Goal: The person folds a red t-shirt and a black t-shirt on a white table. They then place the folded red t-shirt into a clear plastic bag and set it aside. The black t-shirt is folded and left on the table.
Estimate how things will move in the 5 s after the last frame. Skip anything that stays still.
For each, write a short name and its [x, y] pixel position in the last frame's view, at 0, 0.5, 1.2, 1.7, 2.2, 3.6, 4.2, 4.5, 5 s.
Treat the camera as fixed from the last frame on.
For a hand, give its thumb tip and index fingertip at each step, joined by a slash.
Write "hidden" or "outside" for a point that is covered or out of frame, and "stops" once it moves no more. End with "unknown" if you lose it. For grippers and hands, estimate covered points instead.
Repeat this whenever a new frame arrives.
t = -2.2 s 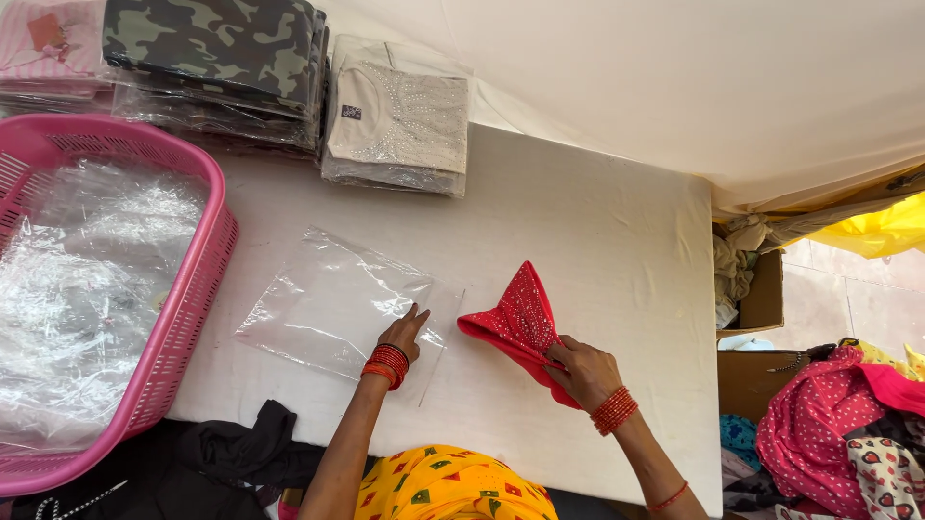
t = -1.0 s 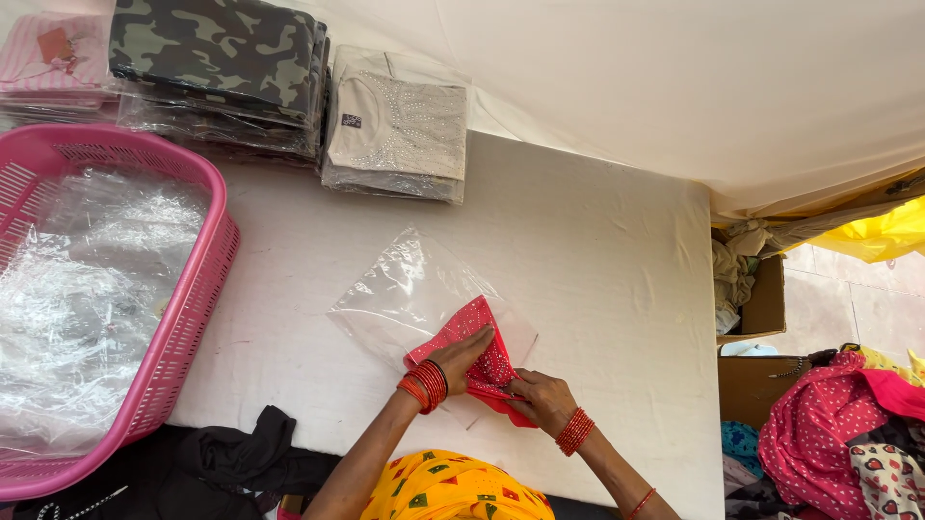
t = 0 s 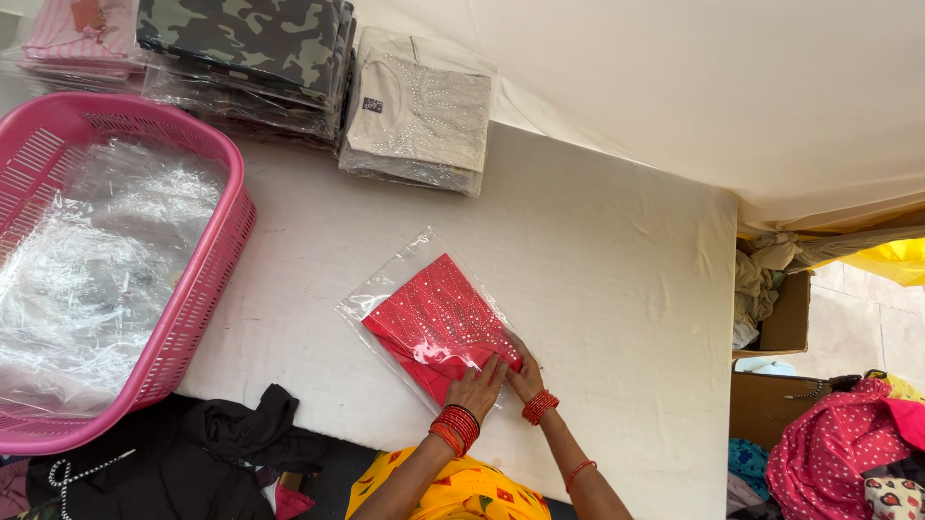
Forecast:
red t-shirt with rhinestones: [441, 326] [439, 330] [442, 325] [440, 322] [445, 321] [428, 309] [450, 308] [477, 307] [480, 315]
clear plastic bag: [434, 322] [433, 326] [437, 322] [435, 321] [441, 320] [437, 322] [453, 322] [475, 324] [479, 329]
left hand: [474, 405]/[501, 361] [490, 390]/[502, 357] [495, 399]/[502, 369] [488, 412]/[500, 371] [487, 409]/[504, 366] [461, 437]/[472, 399] [425, 427]/[431, 422] [385, 377]/[392, 374] [420, 387]/[402, 371]
right hand: [495, 363]/[497, 332] [503, 352]/[510, 341] [476, 368]/[481, 334] [470, 399]/[470, 377] [461, 398]/[457, 354] [530, 367]/[528, 341] [528, 350]/[538, 353] [531, 385]/[538, 385] [534, 391]/[545, 371]

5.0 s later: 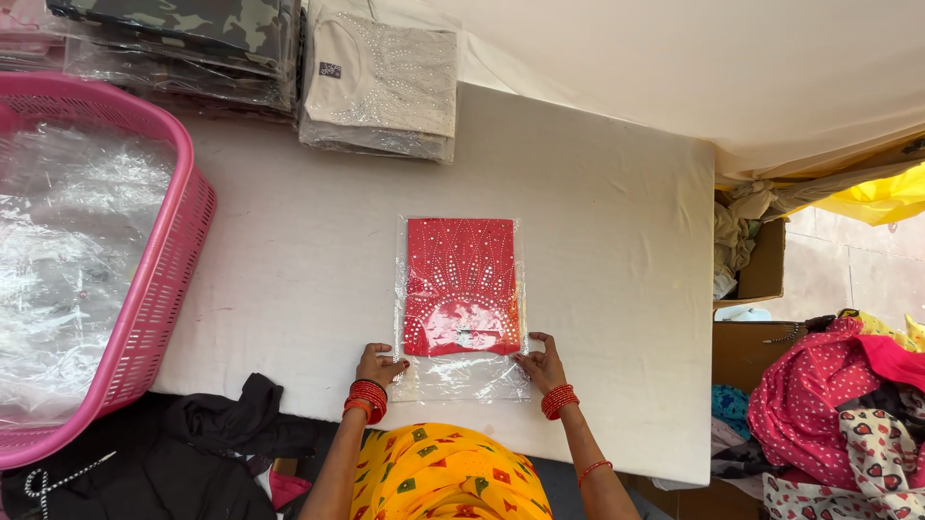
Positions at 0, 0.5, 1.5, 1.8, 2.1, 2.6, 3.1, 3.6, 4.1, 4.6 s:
red t-shirt with rhinestones: [461, 286] [462, 279] [442, 317] [442, 314] [434, 320] [435, 329] [431, 313] [441, 321] [451, 331] [423, 216]
clear plastic bag: [461, 300] [462, 282] [439, 317] [440, 314] [433, 320] [433, 330] [429, 313] [439, 320] [449, 330] [421, 217]
left hand: [407, 364]/[386, 349] [391, 347]/[385, 323] [324, 321]/[312, 296] [413, 324]/[394, 299] [407, 332]/[373, 307] [414, 311]/[395, 285] [354, 316]/[332, 298] [398, 365]/[373, 361] [390, 359]/[390, 348] [341, 213]/[347, 209]
right hand: [521, 357]/[531, 336] [530, 345]/[534, 321] [420, 425]/[417, 415] [436, 361]/[428, 341] [477, 322]/[484, 290] [437, 304]/[436, 272] [476, 262]/[485, 234] [501, 295]/[510, 278] [500, 321]/[501, 304] [487, 233]/[490, 210]

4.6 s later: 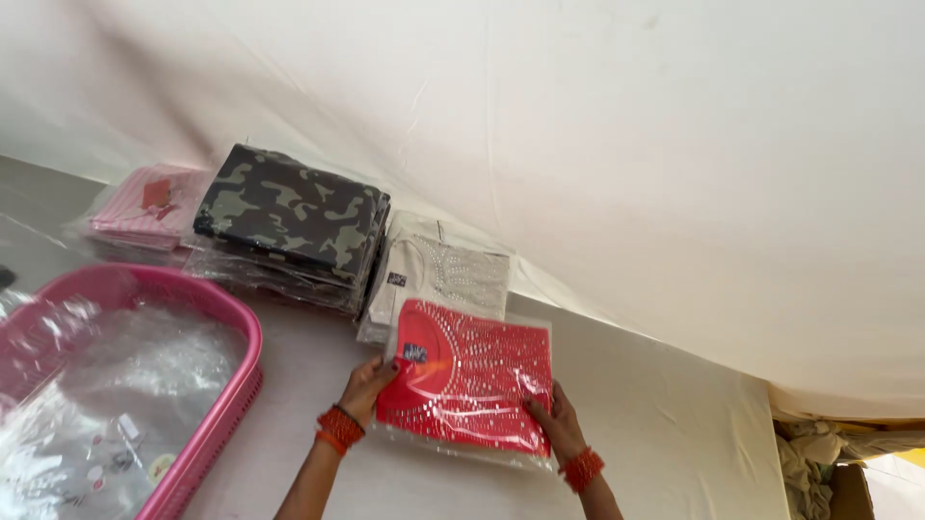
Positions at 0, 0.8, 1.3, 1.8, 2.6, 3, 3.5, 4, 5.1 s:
red t-shirt with rhinestones: [470, 378] [447, 256] stops
clear plastic bag: [468, 380] [447, 255] stops
black t-shirt: outside outside outside outside outside outside [414, 455] [438, 446] [485, 494]
left hand: [395, 365]/[400, 361] [391, 268]/[390, 236] [403, 394]/[383, 361] outside outside [382, 462]/[374, 488] [404, 475]/[404, 455] [375, 489]/[379, 474] [475, 460]/[504, 459]
right hand: [530, 400]/[533, 376] [507, 291]/[517, 274] [512, 415]/[528, 387] outside/[535, 493] outside/[535, 501] outside/[508, 490] outside/[480, 503] [466, 501]/[471, 481] [543, 507]/[538, 470]

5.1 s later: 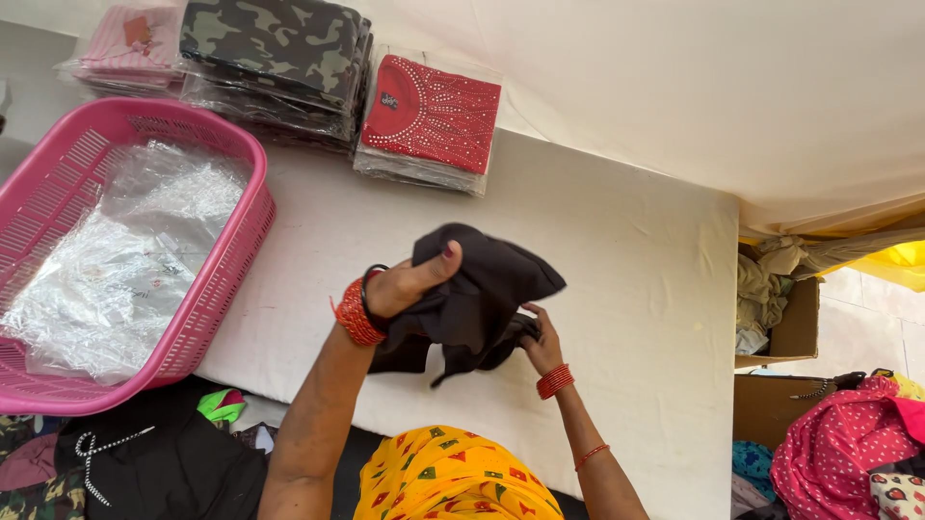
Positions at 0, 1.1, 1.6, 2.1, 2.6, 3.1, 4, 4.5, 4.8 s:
black t-shirt: [465, 300] [448, 259] [487, 173] [504, 288] [497, 321] [497, 327] stops
left hand: [452, 249]/[480, 260] [409, 138]/[410, 139] [390, 107]/[381, 101] [359, 341]/[372, 336] [324, 390]/[339, 393] [340, 344]/[345, 332] [438, 363]/[432, 337] [365, 370]/[346, 341] [374, 404]/[349, 406]
right hand: [522, 337]/[519, 309] [624, 290]/[611, 269] [711, 224]/[699, 191] [634, 400]/[609, 368] [630, 456]/[604, 413] [621, 467]/[605, 416] [496, 409]/[514, 376] [630, 431]/[661, 419] [617, 442]/[644, 452]

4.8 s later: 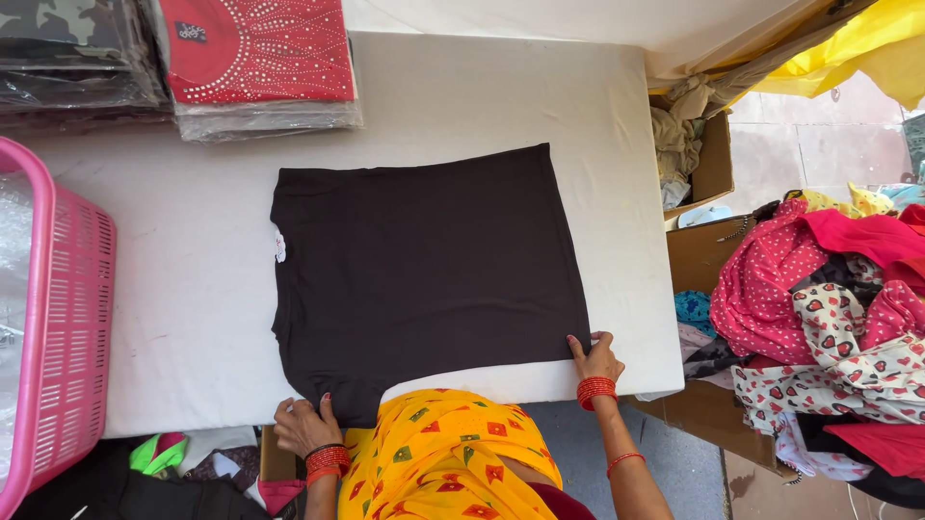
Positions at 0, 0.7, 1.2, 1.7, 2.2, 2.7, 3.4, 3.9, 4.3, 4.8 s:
left hand: [327, 395]/[302, 407] [300, 398]/[282, 398] [408, 330]/[402, 298] [359, 266]/[341, 242] [347, 203]/[338, 176] [321, 177]/[304, 157] [324, 259]/[309, 233] [419, 340]/[410, 309] [336, 331]/[313, 307] [325, 355]/[297, 331]
right hand: [571, 336]/[598, 334] [562, 364]/[583, 369] [444, 325]/[444, 285] [476, 252]/[494, 218] [523, 169]/[539, 142] [532, 161]/[559, 138] [543, 235]/[571, 213] [452, 324]/[467, 290] [560, 320]/[592, 303] [561, 343]/[592, 323]

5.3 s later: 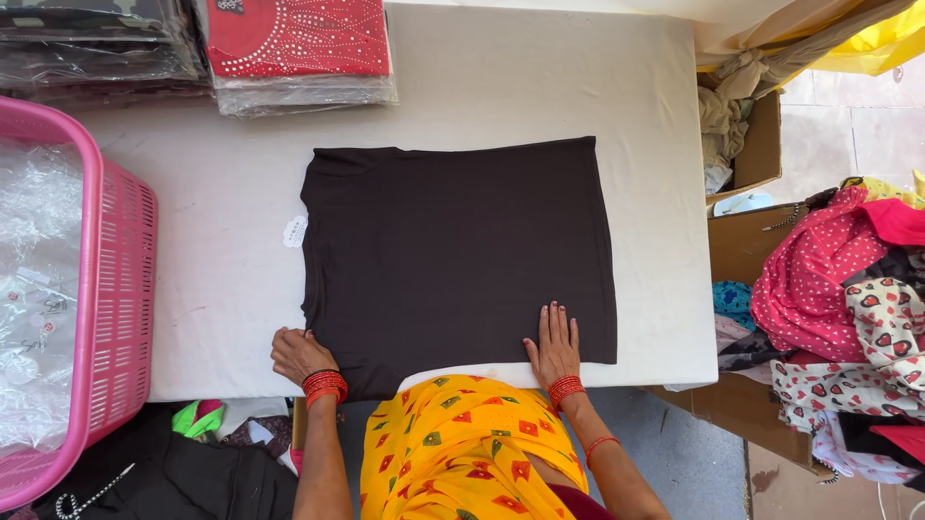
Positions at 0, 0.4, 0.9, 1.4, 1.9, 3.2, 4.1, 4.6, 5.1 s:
black t-shirt: [457, 260] [457, 260] [457, 260] [457, 260] [454, 258] [448, 242] [451, 230] stops
left hand: [308, 333]/[298, 334] [318, 326]/[298, 303] [386, 315]/[369, 285] [361, 331]/[336, 306] [346, 389]/[318, 394] [317, 335]/[321, 348] [325, 305]/[304, 291] [319, 304]/[306, 297] [316, 311]/[301, 303]
right hand: [531, 336]/[552, 304] [577, 327]/[615, 311] [554, 292]/[576, 263] [590, 317]/[618, 292] [591, 365]/[594, 346] [601, 285]/[594, 277] [582, 264]/[604, 255] [598, 248]/[610, 236] [597, 281]/[621, 274]

